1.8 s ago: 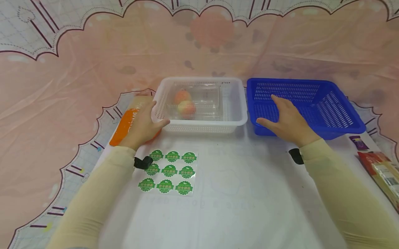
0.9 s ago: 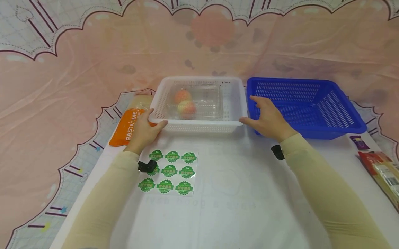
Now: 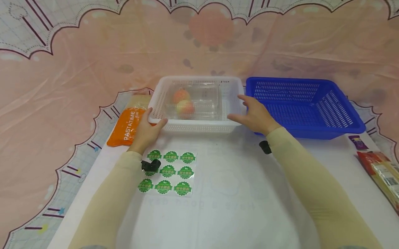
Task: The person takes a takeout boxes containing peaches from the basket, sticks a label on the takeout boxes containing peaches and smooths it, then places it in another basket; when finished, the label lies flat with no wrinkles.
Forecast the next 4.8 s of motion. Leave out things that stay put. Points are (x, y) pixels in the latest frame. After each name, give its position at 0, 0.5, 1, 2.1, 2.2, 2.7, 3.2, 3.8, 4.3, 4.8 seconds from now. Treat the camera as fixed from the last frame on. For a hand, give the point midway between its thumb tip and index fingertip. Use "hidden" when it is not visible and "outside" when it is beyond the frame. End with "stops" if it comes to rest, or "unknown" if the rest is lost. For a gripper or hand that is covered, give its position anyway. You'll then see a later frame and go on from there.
right hand: (229, 106) (221, 104) (213, 102) (207, 97) (207, 97) unknown

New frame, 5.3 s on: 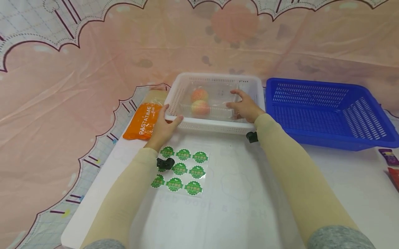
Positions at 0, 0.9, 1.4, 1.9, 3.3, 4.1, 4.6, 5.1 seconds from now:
clear plastic takeout box with peaches: (210, 100) (211, 97) (212, 93) (216, 89) (241, 106) (251, 128) (257, 138) (260, 149)
right hand: (224, 98) (229, 92) (232, 88) (240, 84) (271, 104) (286, 126) (293, 138) (298, 150)

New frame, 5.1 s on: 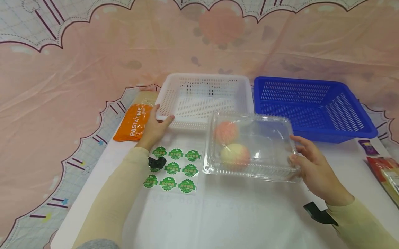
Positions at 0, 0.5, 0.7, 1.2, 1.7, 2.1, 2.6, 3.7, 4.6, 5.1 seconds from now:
clear plastic takeout box with peaches: (250, 146) (253, 153) (254, 156) (255, 160) (256, 157) (258, 155) stops
left hand: (162, 109) (162, 109) (162, 109) (162, 109) (161, 108) (162, 107) (162, 107) (159, 110) (156, 112) (152, 116)
right hand: (285, 145) (287, 153) (287, 157) (284, 159) (284, 156) (286, 153) (286, 151) (287, 152) (295, 146) (284, 141)

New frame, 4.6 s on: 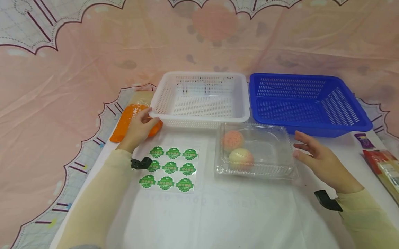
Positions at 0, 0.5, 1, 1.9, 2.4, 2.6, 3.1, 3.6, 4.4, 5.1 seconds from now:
left hand: (152, 112) (147, 116) (145, 130) (145, 149) (146, 153) (147, 153) (148, 151) (148, 150) (151, 150) (153, 151)
right hand: (291, 142) (280, 137) (257, 141) (226, 150) (210, 159) (204, 165) (193, 177) (186, 183) stops

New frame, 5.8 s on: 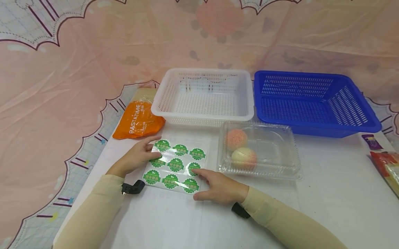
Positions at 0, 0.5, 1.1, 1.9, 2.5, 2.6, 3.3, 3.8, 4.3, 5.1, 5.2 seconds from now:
sheet of green round stickers: (176, 165) (174, 163) (173, 160) (174, 159) (173, 157) (172, 157) (176, 157) (186, 159) (192, 160) (196, 160) (196, 161)
green round sticker label: (162, 145) (160, 142) (159, 138) (160, 135) (156, 132) (156, 131) (158, 131) (169, 132) (175, 134) (179, 136) (180, 137)
left hand: (158, 145) (157, 143) (155, 138) (156, 134) (153, 131) (152, 131) (154, 132) (164, 132) (169, 132) (175, 135) (176, 135)
right hand: (189, 182) (187, 182) (187, 173) (190, 154) (190, 147) (190, 145) (193, 138) (188, 135) (186, 136) (184, 138) (183, 139)

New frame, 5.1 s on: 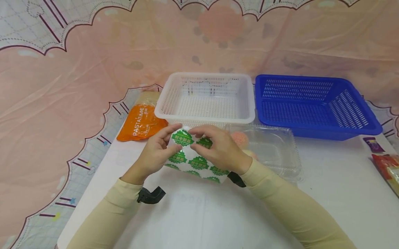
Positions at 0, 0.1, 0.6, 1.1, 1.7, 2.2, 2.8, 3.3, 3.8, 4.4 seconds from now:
sheet of green round stickers: (198, 160) (198, 161) (198, 162) (198, 162) (194, 160) (186, 158) (179, 157) (179, 156) stops
green round sticker label: (182, 138) (183, 138) (182, 139) (184, 139) (189, 139) (199, 139) (214, 137) (228, 137) (242, 136) (251, 137)
left hand: (178, 136) (179, 137) (179, 137) (179, 137) (173, 136) (164, 135) (157, 136) stops
right hand: (186, 140) (186, 140) (184, 141) (184, 141) (189, 138) (199, 137) (214, 137) (227, 135) (241, 134) (250, 137)

